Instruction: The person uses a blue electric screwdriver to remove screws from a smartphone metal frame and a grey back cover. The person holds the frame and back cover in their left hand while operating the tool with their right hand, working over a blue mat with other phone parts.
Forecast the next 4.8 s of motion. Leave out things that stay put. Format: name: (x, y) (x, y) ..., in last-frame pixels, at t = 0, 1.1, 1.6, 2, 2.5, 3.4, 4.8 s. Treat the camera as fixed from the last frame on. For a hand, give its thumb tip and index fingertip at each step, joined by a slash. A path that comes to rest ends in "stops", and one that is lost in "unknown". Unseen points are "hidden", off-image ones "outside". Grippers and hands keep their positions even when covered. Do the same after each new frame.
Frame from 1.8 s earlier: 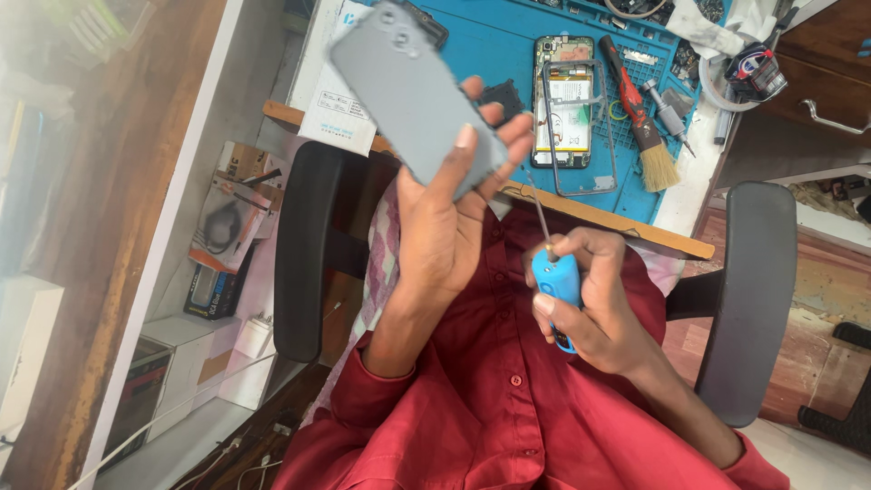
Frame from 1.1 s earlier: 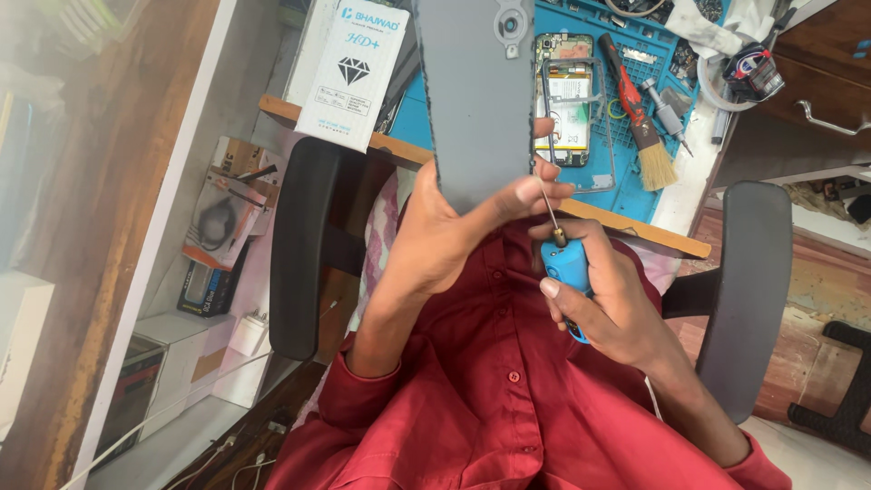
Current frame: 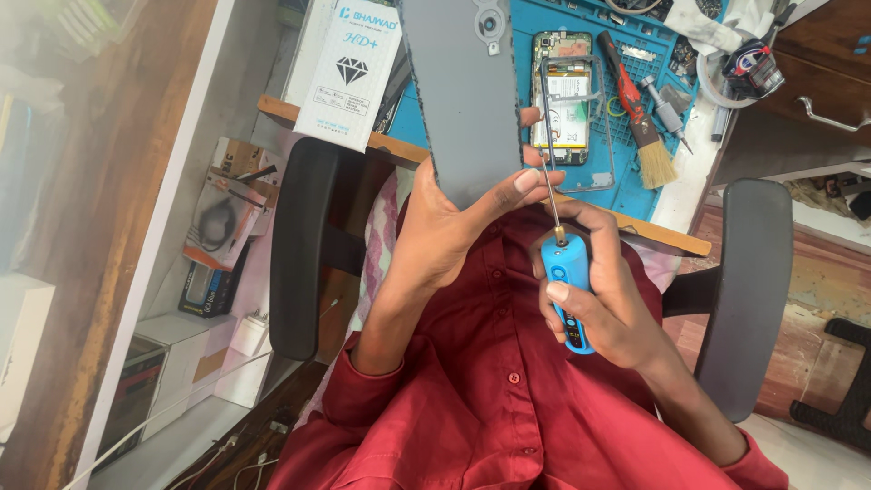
grey phone back cover: (464, 93) (465, 91) (477, 98) (479, 98) (477, 101) (483, 101) (458, 107)
blue electric screwdriver: (568, 276) (581, 271) (572, 237) (567, 245) (585, 275) (580, 287) (562, 290)
left hand: (529, 178)/(527, 127) (522, 167)/(521, 118) (525, 167)/(527, 123) (528, 167)/(530, 127) (525, 166)/(529, 128) (528, 167)/(533, 130) (481, 154)/(511, 129)
right hand: (553, 287)/(554, 212) (571, 278)/(575, 196) (642, 223)/(595, 154) (665, 217)/(588, 161) (589, 268)/(583, 174) (577, 288)/(598, 224) (552, 300)/(562, 230)

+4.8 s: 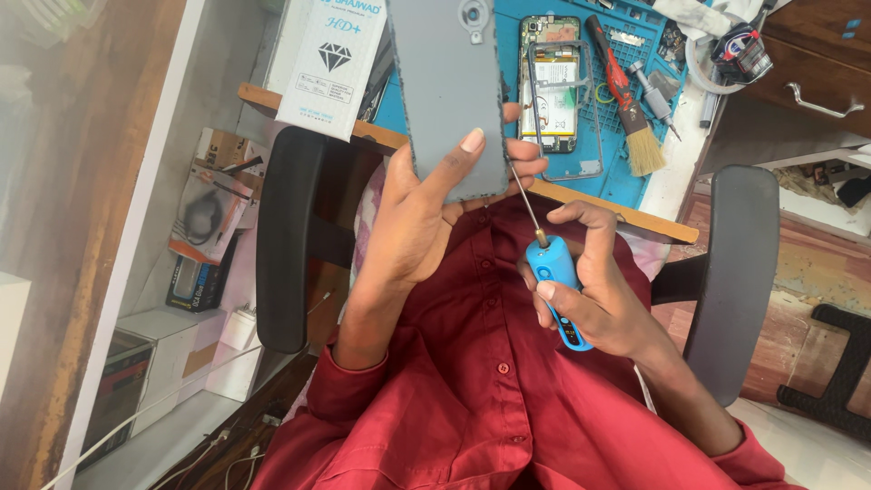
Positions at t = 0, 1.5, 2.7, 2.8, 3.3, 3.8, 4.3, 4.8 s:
right hand: (544, 287)/(555, 216) (543, 285)/(534, 209) (536, 287)/(539, 195) (537, 288)/(539, 195) (536, 286)/(526, 219) (532, 283)/(556, 235) (535, 284)/(557, 233) (546, 274)/(530, 222)

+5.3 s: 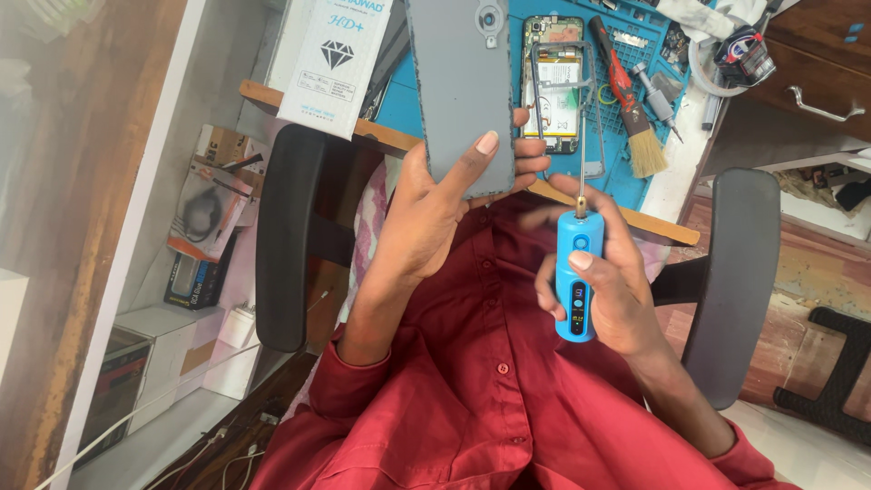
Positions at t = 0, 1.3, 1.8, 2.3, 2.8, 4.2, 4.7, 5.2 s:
grey phone back cover: (463, 90) (465, 88) (467, 90) (475, 94) (476, 95) (466, 93) (473, 95) (505, 106)
blue electric screwdriver: (578, 259) (571, 268) (572, 267) (564, 266) (560, 267) (555, 266) (562, 267) (588, 262)
left hand: (489, 134)/(517, 113) (490, 134)/(519, 112) (492, 134)/(521, 116) (504, 146)/(528, 123) (486, 131)/(531, 125) (477, 132)/(519, 121) (484, 136)/(526, 124) (509, 153)/(546, 143)
right hand: (574, 252)/(561, 179) (568, 267)/(592, 212) (565, 265)/(600, 215) (557, 268)/(587, 224) (553, 270)/(578, 203) (547, 275)/(567, 211) (552, 275)/(574, 213) (573, 271)/(609, 189)

